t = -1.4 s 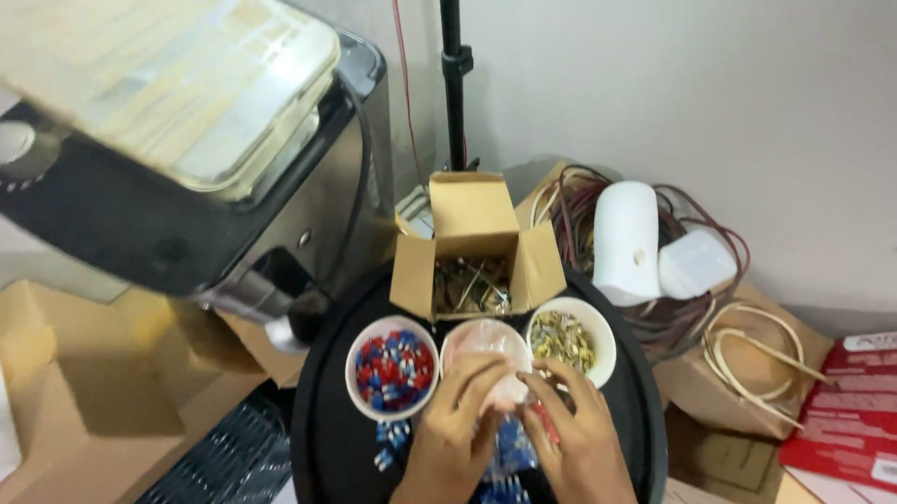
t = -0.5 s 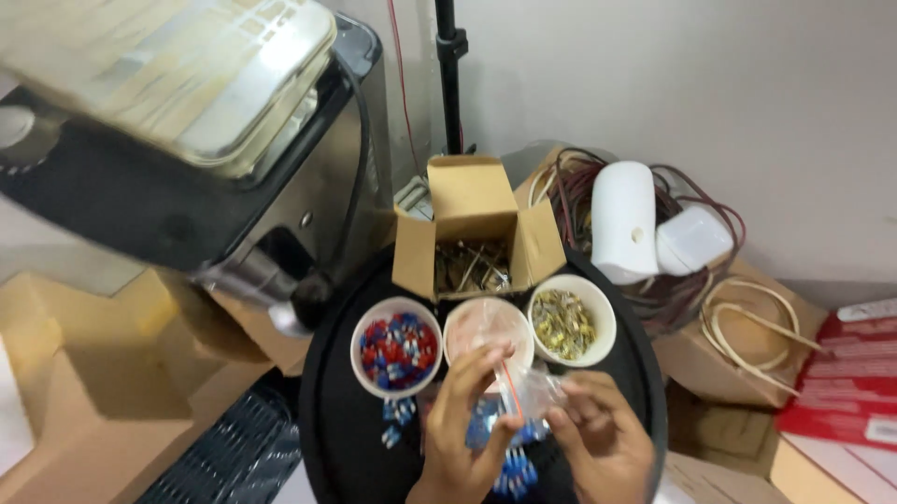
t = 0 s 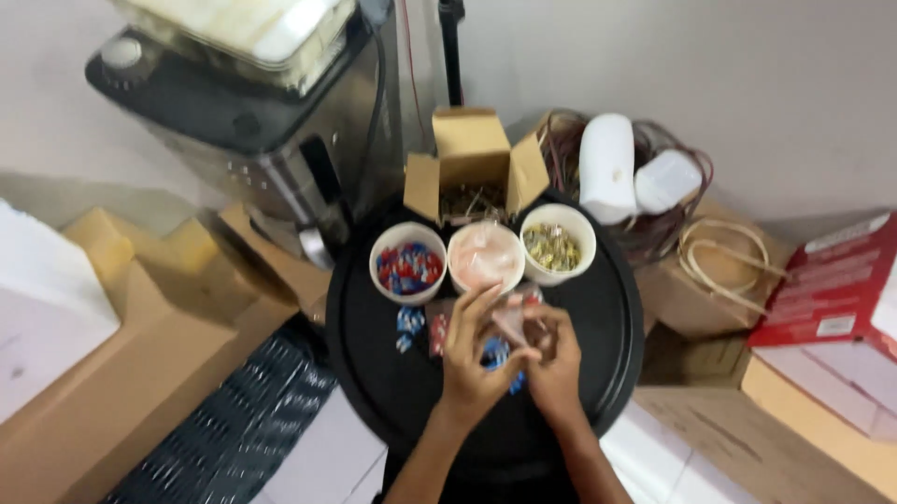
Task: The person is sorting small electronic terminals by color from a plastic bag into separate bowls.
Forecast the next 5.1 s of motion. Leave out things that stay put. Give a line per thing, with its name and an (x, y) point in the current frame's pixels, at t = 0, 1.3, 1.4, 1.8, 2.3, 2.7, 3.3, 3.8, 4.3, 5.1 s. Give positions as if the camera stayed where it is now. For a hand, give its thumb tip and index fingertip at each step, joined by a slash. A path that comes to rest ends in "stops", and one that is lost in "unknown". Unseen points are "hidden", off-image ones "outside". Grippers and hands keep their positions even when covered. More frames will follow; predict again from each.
small clear zip bag: (510, 323) (509, 327) (508, 331) (505, 330) (505, 311) (499, 332) (495, 321) stops
left hand: (535, 357)/(499, 292) (504, 332)/(503, 333) (517, 326)/(505, 330) (497, 317)/(503, 322) (520, 310)/(501, 321) (499, 324)/(487, 345) (526, 350)/(507, 290) (511, 337)/(509, 297) (508, 334)/(503, 306) (508, 339)/(502, 303)
right hand: (527, 354)/(529, 319) (518, 319)/(521, 331) (511, 328)/(515, 333) (505, 330)/(505, 330) (511, 308)/(507, 304) (502, 339)/(498, 340) (517, 317)/(522, 315) (507, 320)/(514, 322) (529, 384)/(523, 349) (529, 327)/(526, 316)

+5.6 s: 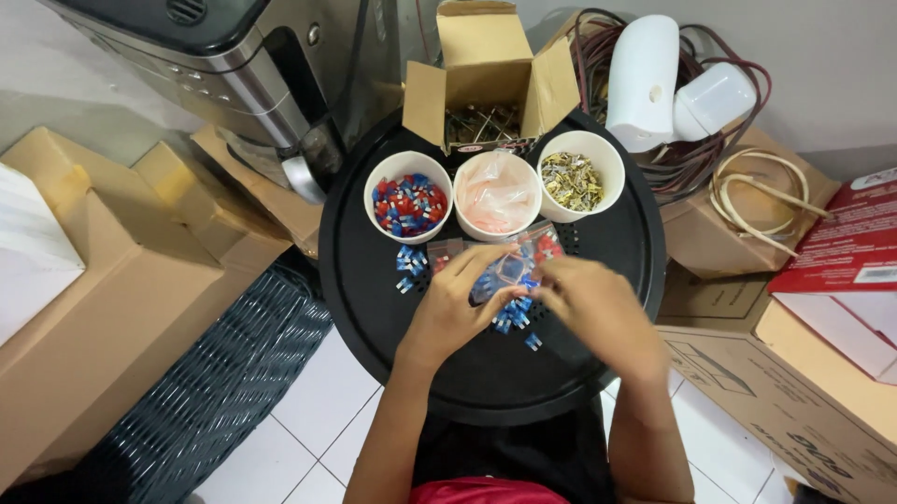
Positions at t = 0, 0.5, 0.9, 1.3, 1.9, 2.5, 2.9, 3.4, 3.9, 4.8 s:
bunch of blue terminals: (514, 315) (514, 315) (514, 315) (514, 315) (514, 315) (514, 315) (514, 315) (514, 315) (530, 265) (522, 282)
right hand: (537, 291)/(537, 285) (527, 305)/(532, 299) (535, 254)/(536, 253) (522, 260)/(517, 257) (538, 348)/(544, 335) (527, 267)/(511, 258) (534, 297)/(538, 297) (520, 317)/(535, 318) (536, 261)/(556, 228) (545, 282)/(519, 266)

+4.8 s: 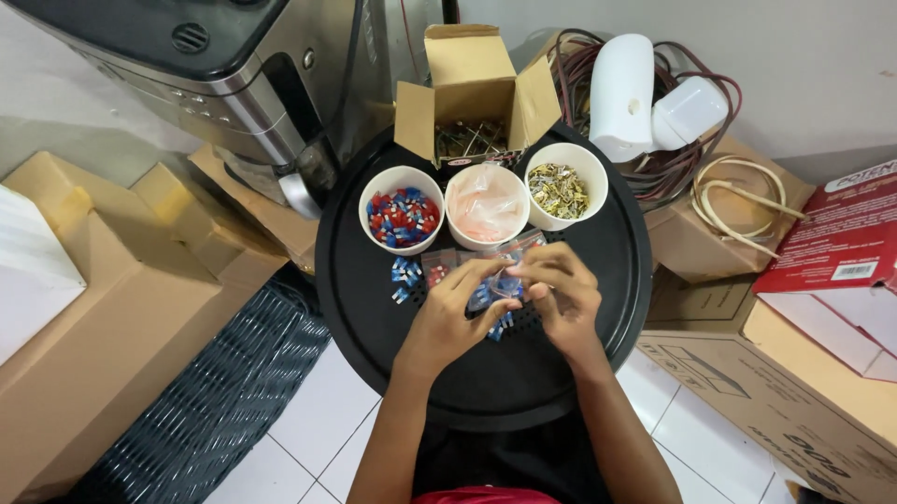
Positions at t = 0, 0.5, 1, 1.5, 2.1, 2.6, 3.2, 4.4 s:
bunch of blue terminals: (510, 283) (494, 288) stops
right hand: (533, 283)/(508, 270) (517, 320)/(529, 316) (510, 323)/(513, 313) (507, 313)/(522, 307) (502, 281)/(501, 270) (518, 259)/(503, 257) (509, 319)/(512, 309) (506, 278)/(492, 269)

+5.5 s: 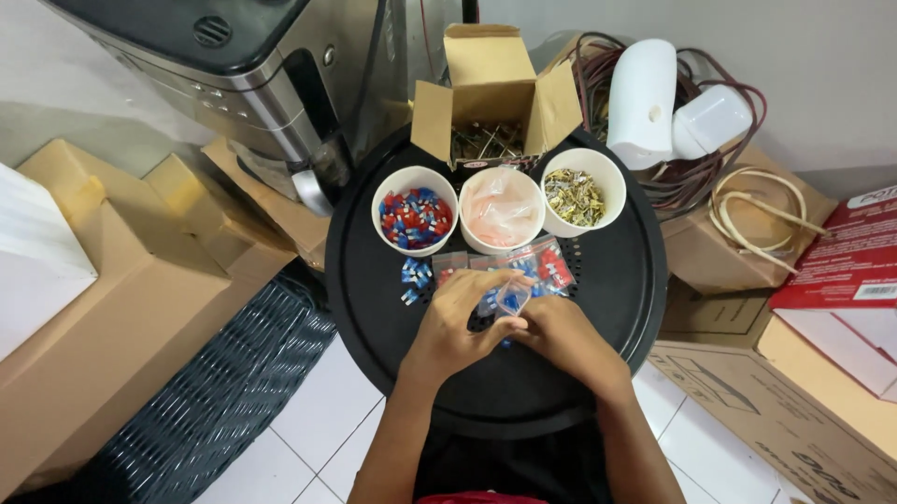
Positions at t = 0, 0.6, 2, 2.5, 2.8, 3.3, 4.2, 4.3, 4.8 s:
right hand: (507, 333)/(532, 334) (522, 291)/(527, 285) (519, 329)/(539, 324) (526, 290)/(525, 278) (529, 294)/(540, 278) (528, 296)/(528, 289) (493, 339)/(520, 337) (515, 333)/(526, 330) (542, 281)/(546, 275)

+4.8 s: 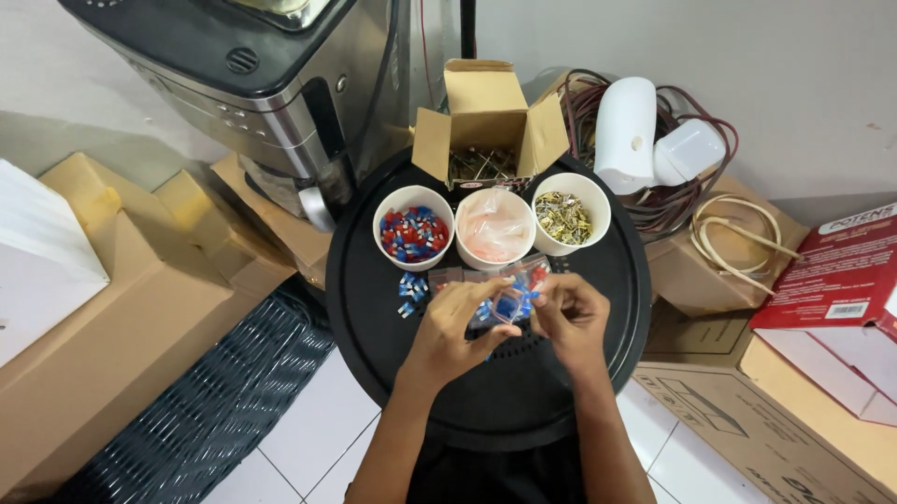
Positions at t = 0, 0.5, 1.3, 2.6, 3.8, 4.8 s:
left hand: (523, 329)/(511, 281) (522, 329)/(512, 282) (521, 331)/(510, 283) (511, 322)/(497, 257) (494, 291)/(492, 291) (505, 299)/(501, 301)
right hand: (535, 292)/(538, 285) (549, 286)/(534, 283) (485, 355)/(507, 352) (544, 304)/(518, 272) (517, 291)/(517, 289) (505, 300)/(505, 299)

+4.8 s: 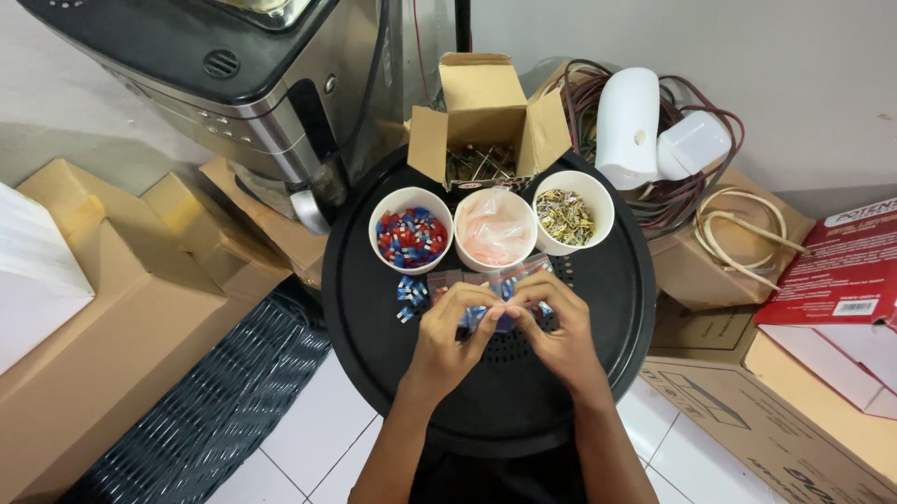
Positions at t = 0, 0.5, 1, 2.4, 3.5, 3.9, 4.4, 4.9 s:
small clear zip bag: (505, 315) (512, 318) (513, 314) (545, 277) (553, 250) (523, 241) (497, 243) (497, 243)
bunch of blue terminals: (505, 322) (512, 331) (514, 322) (544, 284) (553, 256) (521, 248) (495, 246) (495, 246)
left hand: (505, 305)/(501, 306) (491, 290)/(485, 306) (502, 323)/(498, 320) (546, 290)/(538, 257) (548, 265)/(553, 244) (522, 248)/(520, 224) (395, 245)/(386, 228) (390, 264)/(393, 253)
right hand: (505, 304)/(505, 304) (529, 309)/(522, 284) (537, 304)/(527, 289) (558, 287)/(556, 271) (562, 256)/(560, 240) (532, 236)/(527, 227) (408, 237)/(405, 231) (417, 231)/(433, 192)

